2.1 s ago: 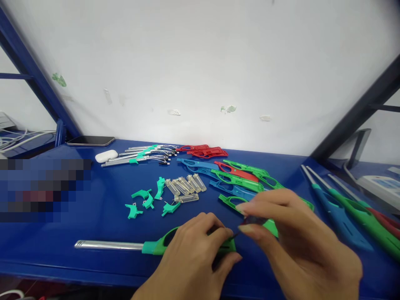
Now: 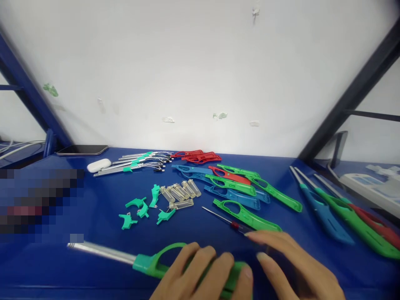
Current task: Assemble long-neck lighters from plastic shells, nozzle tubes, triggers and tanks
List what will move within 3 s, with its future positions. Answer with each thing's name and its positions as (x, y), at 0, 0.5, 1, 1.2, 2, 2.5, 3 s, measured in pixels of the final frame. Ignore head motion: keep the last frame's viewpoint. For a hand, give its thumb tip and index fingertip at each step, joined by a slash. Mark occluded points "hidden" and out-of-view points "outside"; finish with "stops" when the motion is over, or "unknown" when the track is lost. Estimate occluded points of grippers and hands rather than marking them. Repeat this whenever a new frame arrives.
assembled green long-neck lighter: hidden hidden (318, 221) (318, 218) (308, 207) stops
green plastic shell half: (274, 192) (274, 192) (274, 192) (274, 192) (264, 185) stops

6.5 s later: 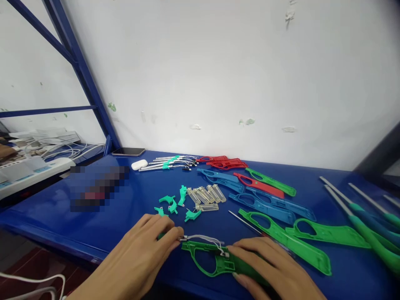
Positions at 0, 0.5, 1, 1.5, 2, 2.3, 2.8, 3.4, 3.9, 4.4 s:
left hand: (172, 239)/(183, 243) (177, 240)/(186, 241) (183, 242)/(192, 245) (181, 240)/(186, 256) (179, 239)/(183, 257) (179, 239)/(184, 256) (181, 243)/(184, 259) (180, 243)/(185, 257) (200, 248)/(209, 237) (207, 243)/(209, 250)
right hand: (236, 268)/(225, 249) (239, 269)/(229, 242) (241, 270)/(229, 242) (242, 271)/(228, 249) (242, 270)/(229, 251) (243, 269)/(230, 251) (238, 269)/(234, 270) (246, 258)/(234, 265) (247, 259)/(236, 265) (244, 261)/(233, 263)

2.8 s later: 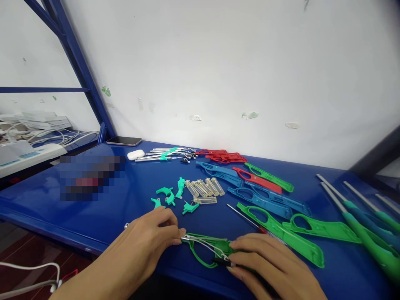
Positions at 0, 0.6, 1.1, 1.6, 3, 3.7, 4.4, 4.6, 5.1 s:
teal plastic trigger: (190, 208) (190, 208) (190, 208) (190, 208) (190, 208) (190, 214) (192, 216) (195, 233) (205, 251)
left hand: (177, 234)/(180, 249) (176, 235)/(181, 248) (196, 240)/(206, 229) (204, 236)/(206, 242) (183, 206)/(186, 206) (183, 216)/(193, 226) (201, 219)/(205, 210) (206, 226)/(206, 231) (193, 251)/(205, 255)
right hand: (235, 261)/(230, 261) (244, 251)/(231, 257) stops

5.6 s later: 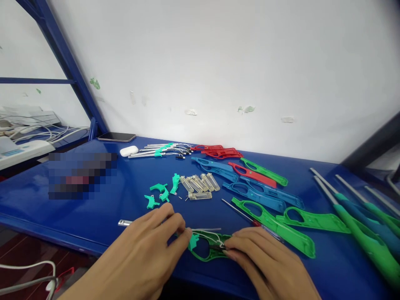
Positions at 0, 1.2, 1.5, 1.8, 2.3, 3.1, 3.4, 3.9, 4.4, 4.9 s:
teal plastic trigger: (193, 242) (204, 245) (206, 246) (207, 245) stops
left hand: (162, 245)/(186, 243) (189, 236)/(196, 249) (181, 234)/(201, 247) (184, 234)/(203, 244) (190, 235)/(205, 245) (192, 232)/(203, 241) (193, 232)/(201, 244) (194, 233)/(203, 244) (193, 236)/(202, 246) (193, 236)/(202, 249)
right hand: (234, 249)/(225, 251) (235, 248)/(226, 254) (235, 249)/(226, 255) (235, 249)/(226, 253) (236, 248)/(226, 254) (237, 244)/(229, 252) (237, 242)/(231, 250) (232, 241)/(227, 247) (229, 240)/(227, 247) (227, 246)/(228, 256)

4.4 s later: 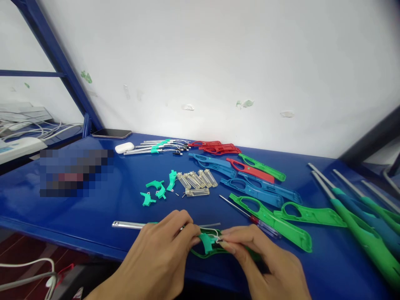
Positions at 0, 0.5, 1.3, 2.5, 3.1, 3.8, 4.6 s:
teal plastic trigger: (208, 242) (207, 242) (204, 237) stops
left hand: (189, 233)/(199, 243) (190, 233)/(198, 245) (186, 223)/(202, 233) (177, 228)/(199, 235) (181, 224)/(202, 229) (182, 226)/(199, 235) (183, 226)/(195, 238)
right hand: (226, 236)/(223, 244) (224, 242)/(224, 252) (223, 242)/(220, 246) (224, 241)/(218, 245) (224, 239)/(217, 241) stops

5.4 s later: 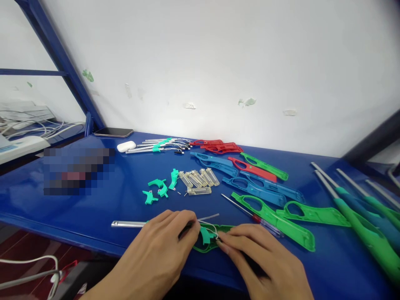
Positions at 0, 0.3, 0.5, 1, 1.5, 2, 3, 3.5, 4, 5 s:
green plastic shell half: (221, 237) (221, 237) (221, 237) (221, 240) (219, 247) (218, 246) (223, 255) (222, 252) (221, 249) (216, 255)
metal nozzle tube with teal collar and wires: (156, 225) (152, 224) (152, 224) (152, 225) (147, 231) (147, 231) (151, 235) (153, 233) (155, 232) (150, 238)
teal plastic trigger: (206, 236) (207, 236) (207, 236) (206, 237) (203, 243) (202, 243) (203, 250) (204, 250) (205, 250) (209, 247)
left hand: (169, 243)/(199, 236) (185, 238)/(201, 238) (191, 236)/(200, 241) (198, 236)/(201, 247) (195, 241)/(200, 242) (195, 247)/(198, 241) (190, 258)/(198, 239) unknown
right hand: (228, 242)/(217, 241) (227, 246)/(216, 241) (228, 246)/(217, 244) (237, 231)/(220, 237) (220, 229)/(214, 234) (218, 231)/(215, 239) (214, 235)/(220, 239) unknown

